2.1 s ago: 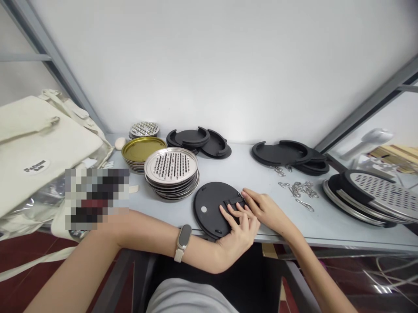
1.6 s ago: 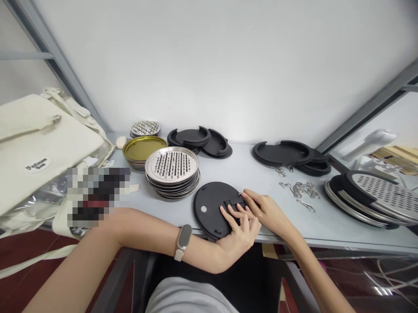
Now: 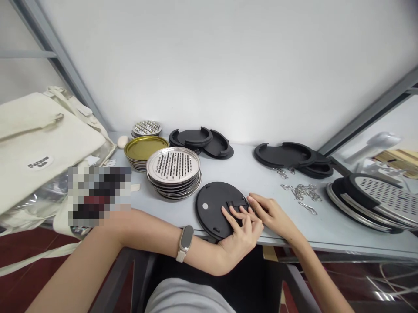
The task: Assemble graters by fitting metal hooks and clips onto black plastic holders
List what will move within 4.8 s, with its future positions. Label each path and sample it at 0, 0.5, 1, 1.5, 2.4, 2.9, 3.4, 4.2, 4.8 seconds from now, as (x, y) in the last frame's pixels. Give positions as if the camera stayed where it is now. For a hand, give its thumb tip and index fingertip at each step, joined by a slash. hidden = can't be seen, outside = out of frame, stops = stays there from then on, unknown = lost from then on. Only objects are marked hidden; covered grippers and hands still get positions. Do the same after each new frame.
left hand: (257, 237)/(250, 212) (253, 234)/(250, 213) (257, 239)/(252, 215) (249, 235)/(252, 214) (254, 235)/(253, 217) (251, 235)/(253, 221) (252, 236)/(252, 222) (255, 232)/(255, 221) (256, 232)/(255, 221)
right hand: (248, 199)/(257, 212) (246, 200)/(254, 211) (247, 201)/(256, 211) (248, 200)/(254, 209) (250, 199)/(249, 201) (248, 199)/(252, 205) (249, 200)/(256, 209) (248, 200)/(250, 207) (249, 198)/(258, 208)

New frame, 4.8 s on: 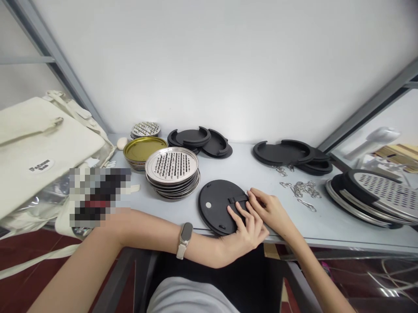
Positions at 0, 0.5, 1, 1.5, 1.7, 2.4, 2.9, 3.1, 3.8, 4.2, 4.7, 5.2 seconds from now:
right hand: (247, 196)/(256, 206) (247, 197)/(258, 207) (247, 197)/(256, 206) (247, 197)/(254, 206) (247, 197)/(248, 203) (247, 200)/(246, 204) (247, 200)/(256, 209) (248, 199)/(260, 210) (250, 201)/(259, 210) (252, 203)/(264, 212) (249, 198)/(258, 210) (249, 200)/(256, 208)

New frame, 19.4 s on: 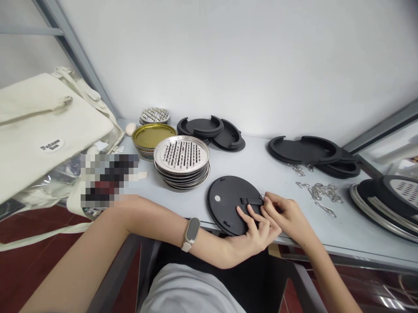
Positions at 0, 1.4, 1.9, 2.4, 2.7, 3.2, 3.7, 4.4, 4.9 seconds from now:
round black plastic holder with white sticker: (234, 205) hidden hidden hidden (229, 200) stops
small metal hook: (263, 197) (260, 193) (259, 194) (260, 193) (258, 192) (259, 189) (258, 189) (259, 192) (260, 192)
right hand: (262, 202)/(275, 212) (259, 197)/(270, 209) (259, 198)/(267, 210) (259, 197)/(268, 209) (259, 193)/(267, 206) (260, 192)/(262, 203) (258, 192)/(265, 203) (258, 196)/(269, 206) (258, 195)/(271, 206)

